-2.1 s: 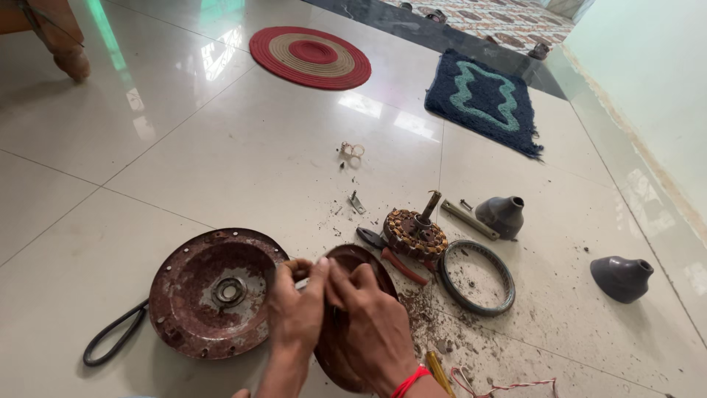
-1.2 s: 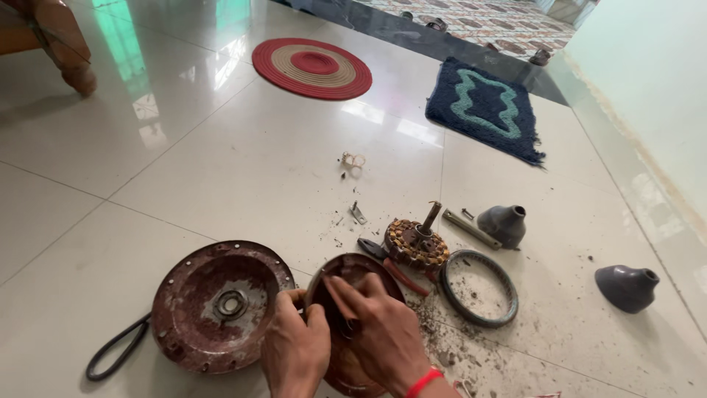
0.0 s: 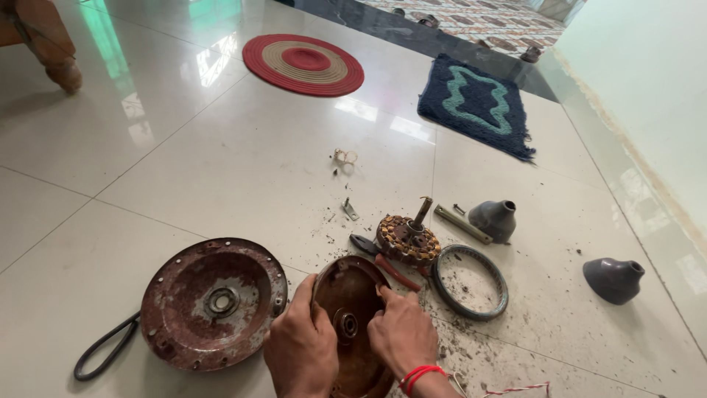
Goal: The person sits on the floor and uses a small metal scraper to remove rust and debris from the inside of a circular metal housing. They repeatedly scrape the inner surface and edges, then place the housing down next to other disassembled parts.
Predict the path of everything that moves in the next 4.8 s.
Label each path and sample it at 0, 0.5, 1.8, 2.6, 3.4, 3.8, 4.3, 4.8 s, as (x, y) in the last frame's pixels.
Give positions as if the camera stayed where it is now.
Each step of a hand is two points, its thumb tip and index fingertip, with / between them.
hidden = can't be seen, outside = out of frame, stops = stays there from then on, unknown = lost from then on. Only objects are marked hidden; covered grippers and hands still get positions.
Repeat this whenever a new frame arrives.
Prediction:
smaller rusty round metal housing cover: (349, 325) (342, 317) (356, 289) (363, 284) (370, 283) (367, 284) (368, 288) (355, 261)
small flat reddish-brown scraper piece: (380, 291) (344, 300) (396, 302) (406, 300) (391, 300) (398, 301) (403, 283) (407, 263)
left hand: (316, 305)/(308, 274) (305, 300)/(295, 270) (306, 289)/(331, 267) (316, 282)/(342, 261) (321, 276)/(337, 257) (324, 279)/(345, 260) (321, 279)/(344, 265) (307, 265)/(317, 240)
right hand: (384, 315)/(386, 285) (369, 330)/(349, 292) (400, 300)/(386, 294) (406, 303)/(394, 297) (389, 281)/(378, 287) (401, 294)/(400, 280) (418, 300)/(404, 270) (417, 268)/(411, 244)

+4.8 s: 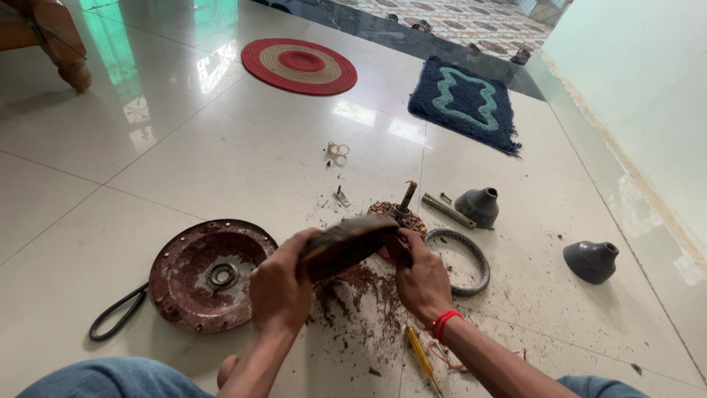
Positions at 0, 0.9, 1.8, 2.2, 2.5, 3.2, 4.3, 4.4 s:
smaller rusty round metal housing cover: (348, 247) (332, 276) (349, 260) (356, 260) stops
small flat reddish-brown scraper piece: (398, 250) (337, 272) hidden hidden hidden hidden hidden hidden
left hand: (303, 249)/(312, 226) (305, 292)/(298, 285) (314, 268)/(311, 240) (318, 269)/(317, 233) (317, 255)/(316, 226) (316, 261)/(315, 231) (319, 256)/(321, 222) (324, 251)/(321, 220)
right hand: (407, 254)/(401, 232) (366, 288)/(337, 265) (354, 279)/(338, 263) (375, 257)/(357, 249) (341, 302)/(346, 273) (358, 279)/(347, 267) (372, 257)/(360, 256) (362, 269)/(350, 264)

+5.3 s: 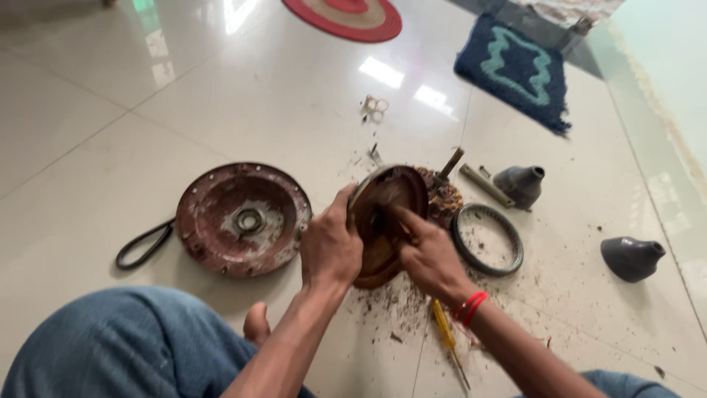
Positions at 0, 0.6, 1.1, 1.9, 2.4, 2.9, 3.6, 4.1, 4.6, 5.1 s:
left hand: (349, 213)/(351, 183) (348, 212)/(350, 183) (349, 211)/(353, 183) (353, 224)/(362, 186) (353, 221)/(358, 185) (353, 207)/(354, 183) (358, 211)/(366, 185) (358, 208)/(361, 187) stops
right hand: (402, 237)/(389, 200) (368, 240)/(395, 208) (379, 237)/(401, 218) (415, 237)/(393, 203) (412, 239)/(388, 208) (405, 230)/(380, 203) (403, 225)/(383, 219) (398, 224)/(383, 217) (400, 225)/(381, 215) (409, 230)/(392, 212)

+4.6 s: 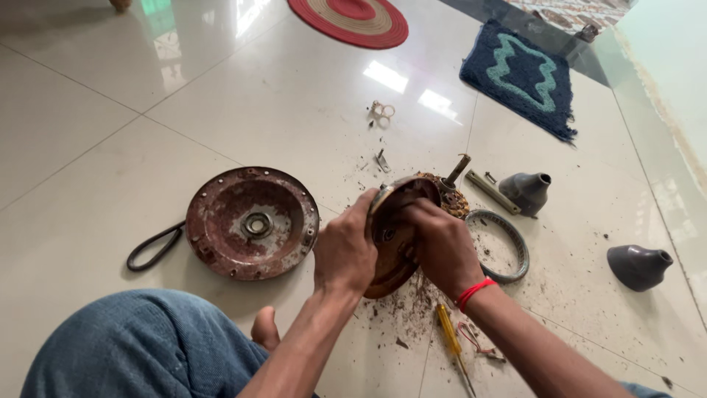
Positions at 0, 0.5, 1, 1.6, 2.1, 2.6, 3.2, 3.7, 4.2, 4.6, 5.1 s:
smaller rusty round metal housing cover: (395, 234) (394, 235) (390, 239) (397, 241) (396, 239) (394, 245) (388, 248) (380, 248) (386, 245) (378, 247) (387, 243)
small flat reddish-brown scraper piece: hidden hidden hidden hidden hidden hidden hidden (389, 239) (400, 229) stops
left hand: (366, 211)/(367, 188) (355, 222)/(368, 185) (361, 211)/(367, 188) (369, 216)/(376, 187) (363, 219)/(371, 192) (362, 213)/(366, 195) (361, 219)/(362, 197) (376, 236)/(329, 219) (363, 227)/(315, 217) (360, 280)/(330, 258) (355, 220)/(354, 196)
right hand: (405, 230)/(387, 220) (414, 235)/(398, 216) (415, 240)/(396, 226) (410, 234)/(395, 225) (403, 250)/(390, 240) (396, 262)/(382, 255) (407, 247)/(387, 231) (405, 244)/(387, 226) (407, 236)/(401, 219) (406, 234)/(407, 221) (410, 239)/(393, 218)

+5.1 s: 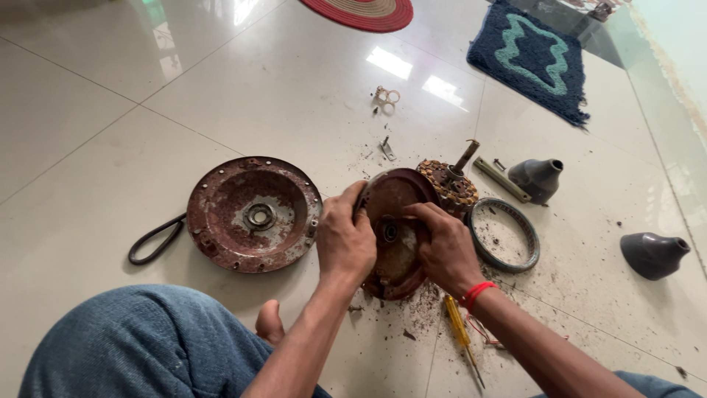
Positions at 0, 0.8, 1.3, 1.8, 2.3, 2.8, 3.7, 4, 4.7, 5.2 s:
smaller rusty round metal housing cover: (393, 233) (401, 239) (394, 242) (395, 248) (393, 244) (400, 245) (386, 223) (390, 221) (397, 243) (399, 243)
small flat reddish-brown scraper piece: (408, 220) hidden hidden hidden (406, 244) (428, 234) (414, 230) (410, 222) hidden hidden
left hand: (360, 210)/(359, 186) (367, 201)/(375, 180) (364, 197)/(370, 172) (358, 203)/(368, 185) (383, 225)/(350, 183) (392, 243)/(350, 204) (384, 246)/(346, 216) (370, 242)/(349, 189) (370, 226)/(372, 190) (370, 225)/(372, 188)
right hand: (416, 229)/(399, 208) (416, 231)/(406, 219) (406, 240)/(391, 231) (395, 250)/(384, 241) (409, 240)/(401, 222) (432, 234)/(428, 220) (416, 239)/(425, 230) (413, 228)/(417, 211) (398, 241)/(384, 234) (405, 247)/(387, 234)

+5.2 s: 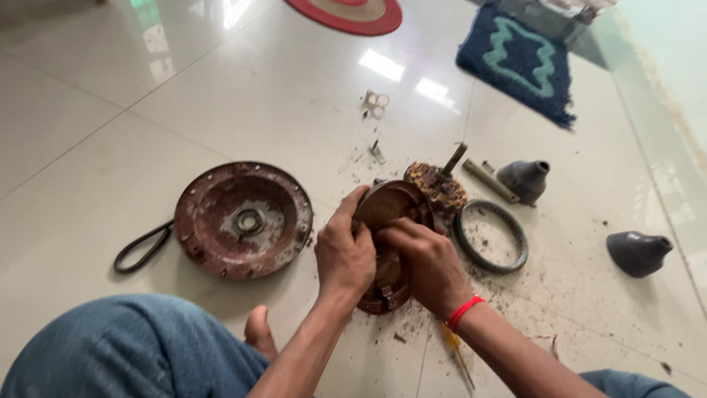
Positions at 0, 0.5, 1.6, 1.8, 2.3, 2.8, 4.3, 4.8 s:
smaller rusty round metal housing cover: (390, 245) (388, 250) (388, 253) (385, 245) (398, 243) (402, 238) (388, 261) (392, 251)
left hand: (361, 228)/(363, 191) (360, 221)/(362, 188) (363, 212)/(359, 219) (379, 251)/(351, 196) (361, 243)/(375, 182) (363, 241)/(377, 183) (362, 216)/(381, 186) (363, 213)/(387, 187)
right hand: (396, 249)/(377, 237) (400, 242)/(380, 229) (428, 259)/(428, 242) (429, 260)/(436, 243) (403, 245)/(396, 229) (409, 247)/(395, 232) (378, 284)/(370, 277) (392, 259)/(387, 249)

